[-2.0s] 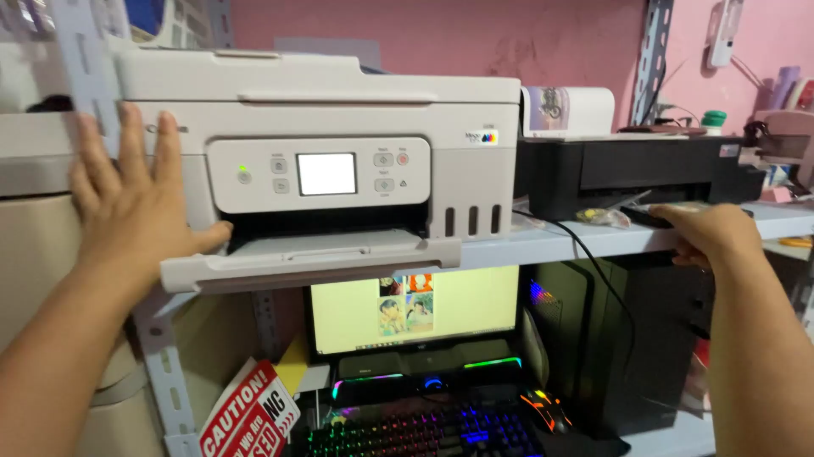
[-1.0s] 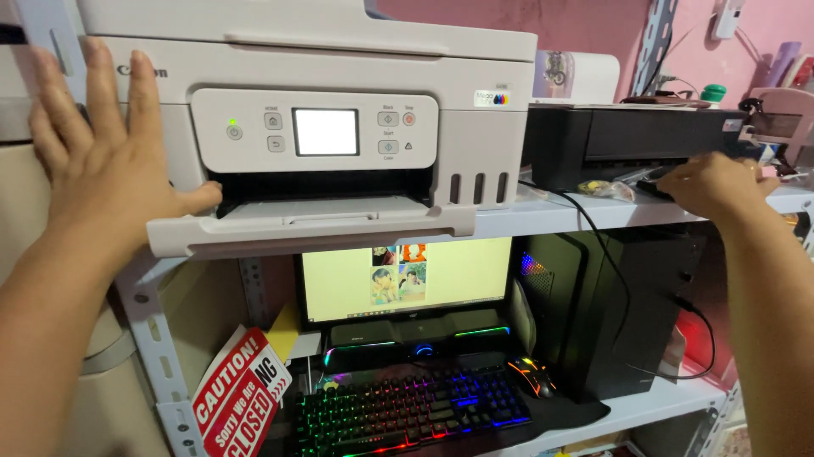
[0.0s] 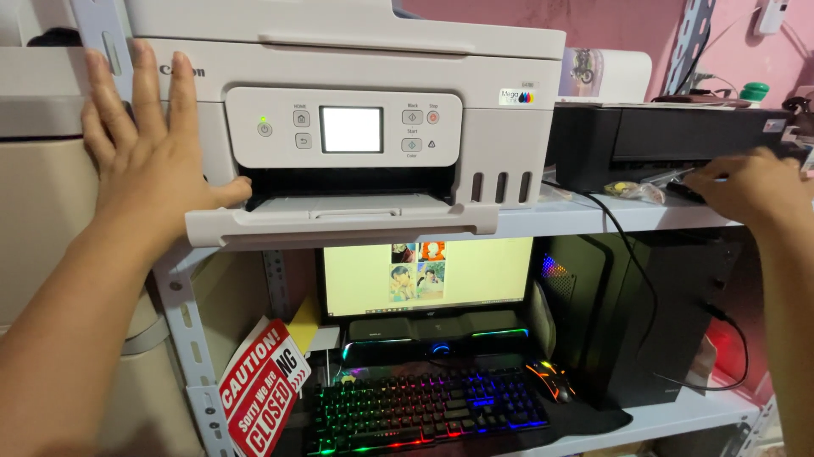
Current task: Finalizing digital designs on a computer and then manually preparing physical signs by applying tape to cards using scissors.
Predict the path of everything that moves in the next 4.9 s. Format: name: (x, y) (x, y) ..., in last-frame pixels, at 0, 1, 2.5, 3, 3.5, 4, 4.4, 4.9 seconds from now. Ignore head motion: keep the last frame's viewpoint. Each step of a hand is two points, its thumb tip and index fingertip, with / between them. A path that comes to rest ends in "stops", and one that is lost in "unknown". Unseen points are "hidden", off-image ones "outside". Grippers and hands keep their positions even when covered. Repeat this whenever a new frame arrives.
black smartphone: (691, 190) (796, 166) (779, 189) (685, 199) stops
left hand: (241, 188)/(174, 60) (244, 186)/(173, 53) (242, 185)/(171, 53) (243, 187)/(177, 62) (232, 220)/(198, 145) (307, 427)/(302, 433) (296, 419)/(301, 408) (302, 419)/(310, 418)
right hand: (687, 181)/(712, 180) (782, 205)/(781, 190) outside/(790, 176) (754, 228)/(736, 218) unknown

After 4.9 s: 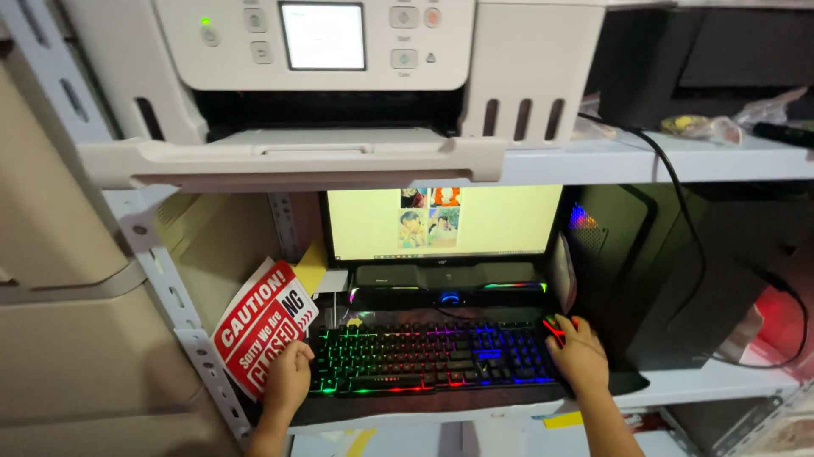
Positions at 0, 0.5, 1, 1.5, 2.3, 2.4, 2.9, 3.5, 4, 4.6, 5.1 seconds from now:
left hand: (301, 360)/(310, 360) (300, 363)/(308, 361) (294, 362)/(304, 362) (339, 376)/(317, 354) (350, 396)/(315, 363) stops

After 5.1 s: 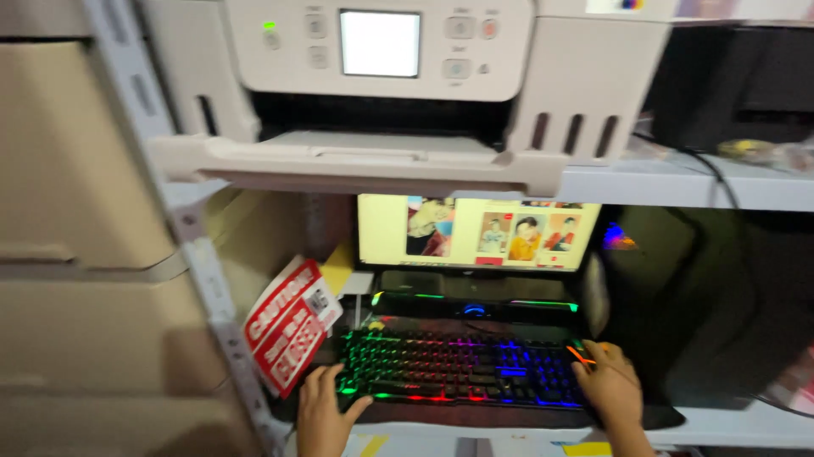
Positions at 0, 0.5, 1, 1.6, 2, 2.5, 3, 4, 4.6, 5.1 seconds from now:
stack of Caution No Parking signs: (289, 315) (308, 310) stops
left hand: (368, 402)/(339, 365) (297, 295)/(290, 287) (294, 287)/(286, 277) (296, 291)/(288, 280) (300, 284)/(295, 270) (301, 293)/(296, 285) (301, 296)/(295, 289) (297, 286)/(295, 289) (297, 299)/(293, 302) (290, 297)/(287, 300)

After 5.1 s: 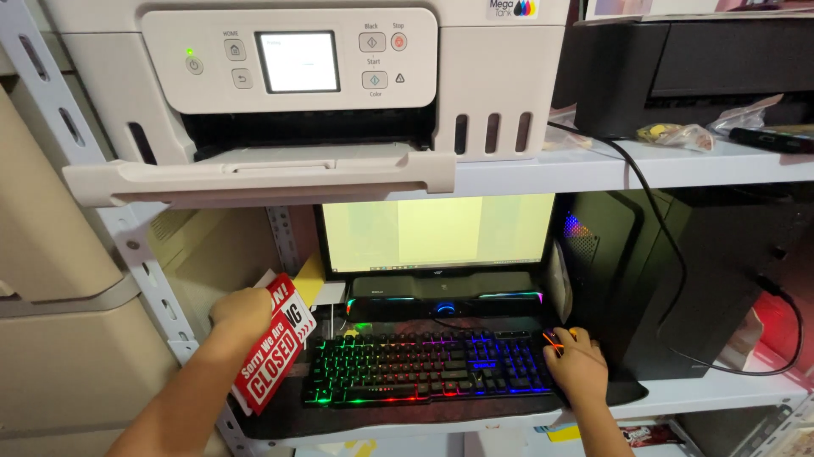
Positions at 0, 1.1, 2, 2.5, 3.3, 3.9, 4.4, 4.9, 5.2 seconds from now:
left hand: (258, 309)/(256, 312) (250, 323)/(250, 323) (250, 326)/(251, 323) (250, 325)/(250, 324) (249, 323)/(250, 323) (247, 325)/(248, 325) (248, 324)/(250, 326) (250, 321)/(251, 323) (259, 293)/(256, 294)

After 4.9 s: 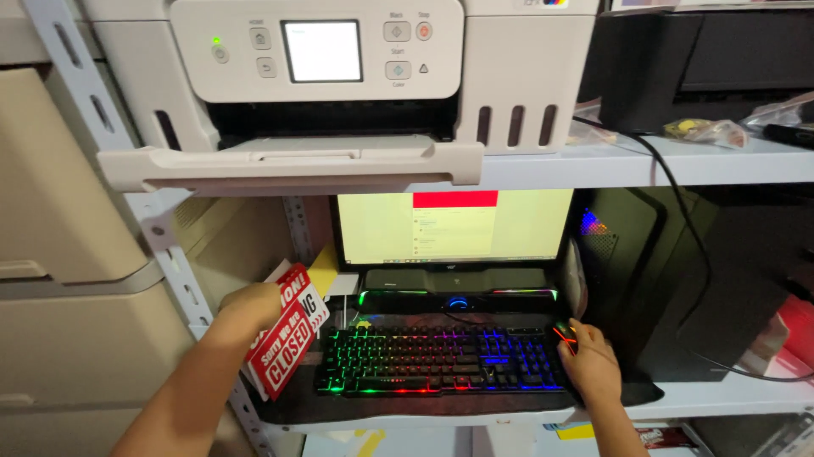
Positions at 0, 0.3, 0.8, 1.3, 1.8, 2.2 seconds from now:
backlit gaming mouse: (566, 335) (565, 337) (567, 339) (565, 341) (566, 346) (569, 353)
small red open/closed sign: (284, 349) (286, 345) (286, 348) (315, 316) (289, 348) (286, 351)
left hand: (264, 310)/(266, 312) (274, 283)/(271, 283) (279, 293)/(278, 294) (290, 340)/(288, 326) (281, 305)/(272, 300) (277, 306)/(272, 302)
right hand: (563, 346)/(573, 323) (563, 346)/(573, 327) (563, 347)/(574, 328) (562, 347)/(574, 329) (564, 350)/(575, 335) (586, 354)/(590, 345)

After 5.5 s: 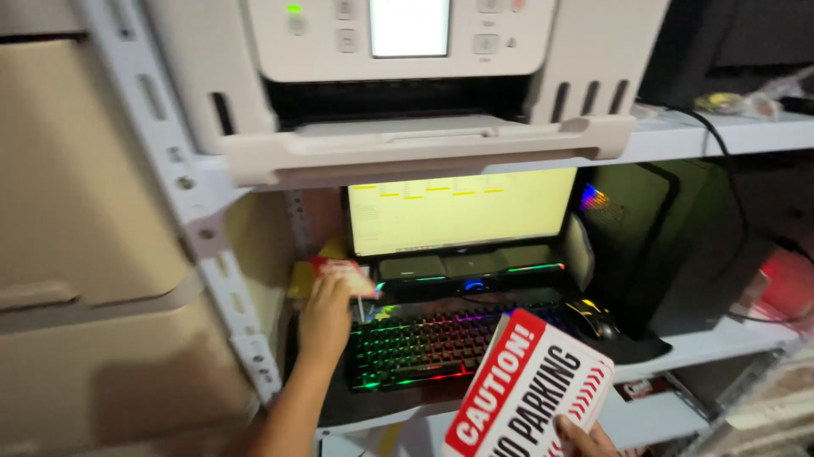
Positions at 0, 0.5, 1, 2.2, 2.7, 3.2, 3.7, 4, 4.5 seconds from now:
rainbow backlit keyboard: (452, 344) (452, 344) (464, 341) (445, 295) (453, 290) stops
stack of Caution No Parking signs: (532, 396) (516, 401) (561, 354) (540, 294) (526, 363) (497, 403) (486, 391) stops
small red open/closed sign: (345, 278) (335, 302) stops
left hand: (345, 301)/(350, 287) (385, 369)/(360, 345) (360, 336)/(346, 337) (347, 306)/(319, 292) (428, 383)/(419, 368) (458, 422)/(445, 396) (436, 403)/(419, 379) (449, 433)/(449, 401) (491, 448)/(457, 389)
right hand: (568, 424)/(561, 413) (554, 416)/(540, 404) (591, 340)/(579, 339) (572, 294)/(564, 291) (568, 363)/(551, 356) (542, 403)/(526, 398) (546, 401)/(522, 394) (542, 406)/(523, 392) (527, 415)/(515, 399)

